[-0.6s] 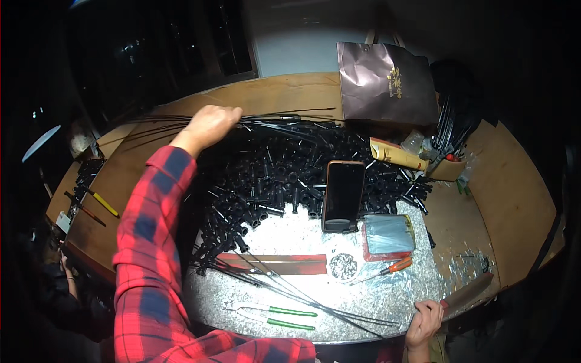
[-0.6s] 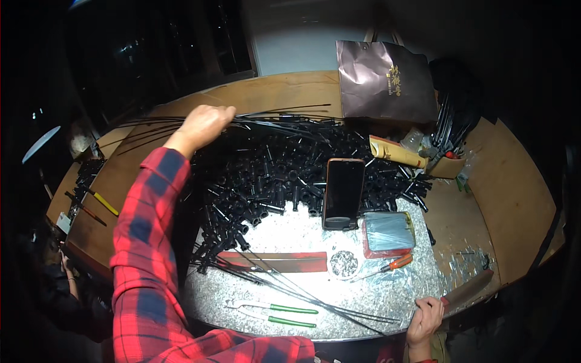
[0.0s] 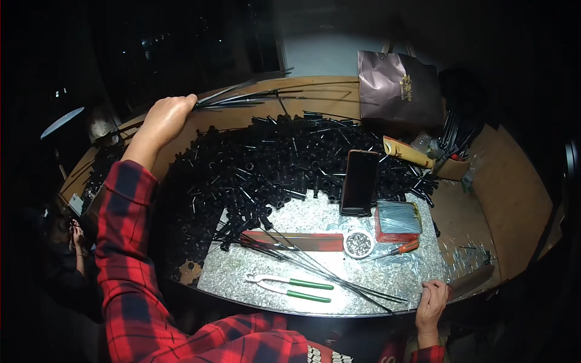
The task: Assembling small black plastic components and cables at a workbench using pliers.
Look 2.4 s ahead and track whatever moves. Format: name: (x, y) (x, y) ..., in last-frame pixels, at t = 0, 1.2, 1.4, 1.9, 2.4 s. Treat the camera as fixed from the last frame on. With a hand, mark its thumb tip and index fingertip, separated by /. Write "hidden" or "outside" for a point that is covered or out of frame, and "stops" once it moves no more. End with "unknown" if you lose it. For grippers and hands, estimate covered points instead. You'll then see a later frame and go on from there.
bundle of long thin black rods: (198, 103) (338, 185) (334, 181) (338, 186) (334, 176)
left hand: (185, 106)/(186, 105) (289, 190)/(282, 175) (283, 185)/(277, 171) (281, 193)/(286, 175) (266, 178)/(267, 165)
right hand: (427, 290)/(427, 285) (507, 196)/(484, 184) (503, 187)/(480, 176) (496, 181)/(481, 186) (476, 166)/(455, 170)

